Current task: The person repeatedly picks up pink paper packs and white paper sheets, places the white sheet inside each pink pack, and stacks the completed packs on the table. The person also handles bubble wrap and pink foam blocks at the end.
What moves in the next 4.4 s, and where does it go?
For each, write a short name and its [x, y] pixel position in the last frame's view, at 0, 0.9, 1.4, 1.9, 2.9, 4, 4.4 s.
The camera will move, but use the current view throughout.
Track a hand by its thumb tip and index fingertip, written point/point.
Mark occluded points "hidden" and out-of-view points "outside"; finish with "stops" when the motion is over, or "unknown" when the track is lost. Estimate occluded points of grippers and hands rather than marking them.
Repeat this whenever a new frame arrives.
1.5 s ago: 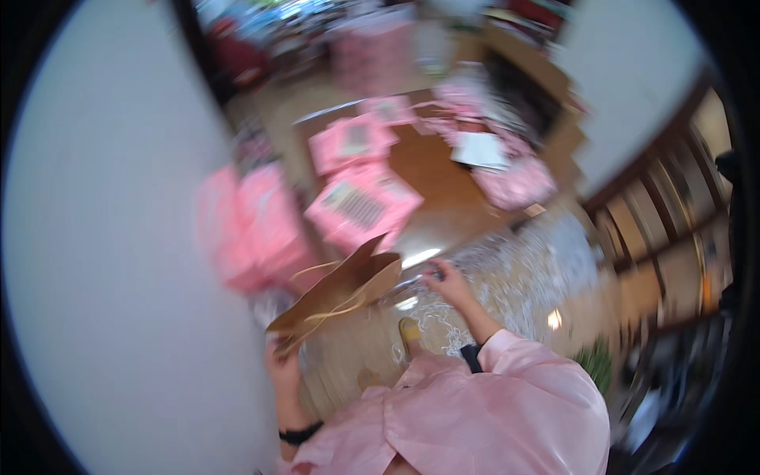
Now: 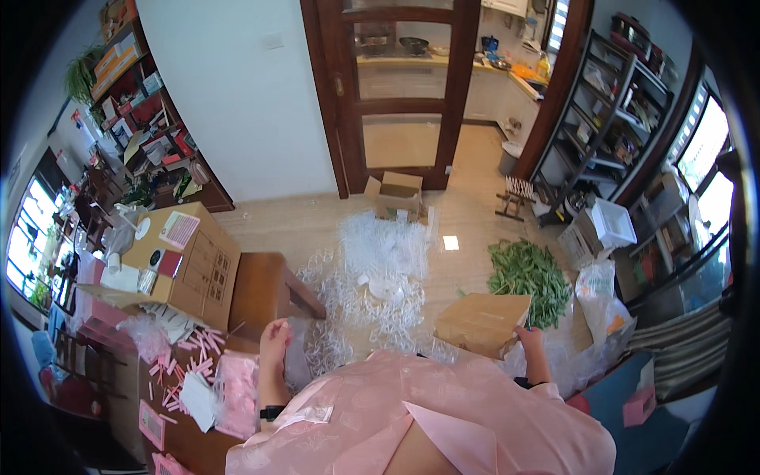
brown paper bag: [481, 323] [412, 150] [391, 171] hidden hidden hidden hidden
left hand: [285, 325]/[286, 322] [291, 323]/[292, 326] [348, 404]/[345, 409] outside outside unknown
right hand: [515, 328]/[520, 333] [432, 163]/[437, 170] [372, 209]/[377, 219] [280, 284]/[282, 290] outside outside outside

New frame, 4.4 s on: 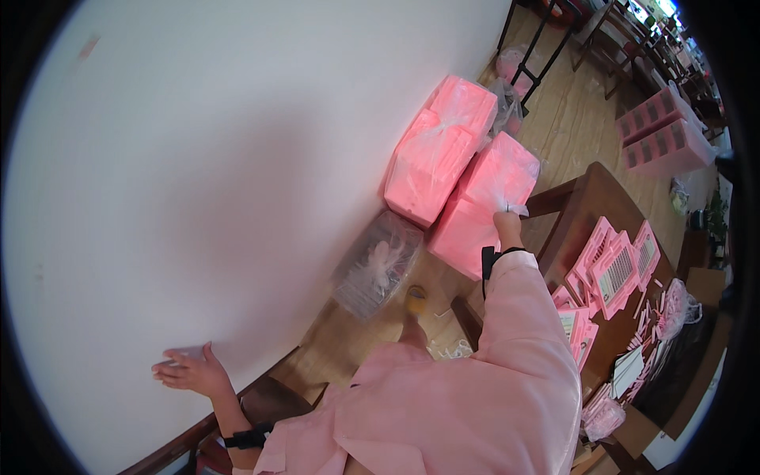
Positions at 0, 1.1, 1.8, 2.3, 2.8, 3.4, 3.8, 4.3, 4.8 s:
plastic-wrapped bundle of pink packs: [484, 202] [389, 363] [302, 415] [287, 398] [269, 390] [281, 381] [272, 391] [287, 392] [287, 393]
right hand: [500, 215]/[502, 217] [411, 350]/[414, 348] [305, 387]/[310, 389] [300, 389]/[305, 390] [302, 387]/[305, 379] [301, 381]/[308, 377] [293, 398]/[301, 402] [312, 389]/[312, 384] [308, 394]/[312, 391]

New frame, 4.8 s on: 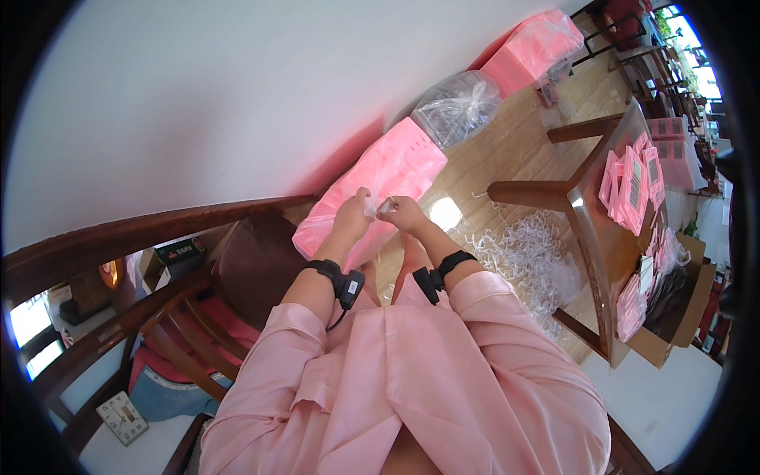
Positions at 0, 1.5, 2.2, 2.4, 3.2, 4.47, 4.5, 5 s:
plastic-wrapped bundle of pink packs: [372, 190] [365, 199] [362, 198] [358, 203] [358, 208] [363, 202] stops
small dark snips: [387, 205] [383, 201] [384, 178] [378, 194] [389, 174] [401, 195] [404, 194] [399, 187]
left hand: [372, 217]/[368, 196] [379, 213]/[376, 217] [377, 204]/[372, 203] [383, 202]/[380, 196] [392, 195]/[390, 201] [396, 192]/[394, 197] [396, 192]/[394, 197] [387, 193]/[388, 197]
right hand: [379, 214]/[382, 211] [383, 209]/[392, 216] [383, 191]/[390, 190] [379, 201]/[374, 193] [389, 187]/[392, 179] [393, 190]/[395, 193] [394, 188]/[396, 191] [392, 196]/[396, 197]

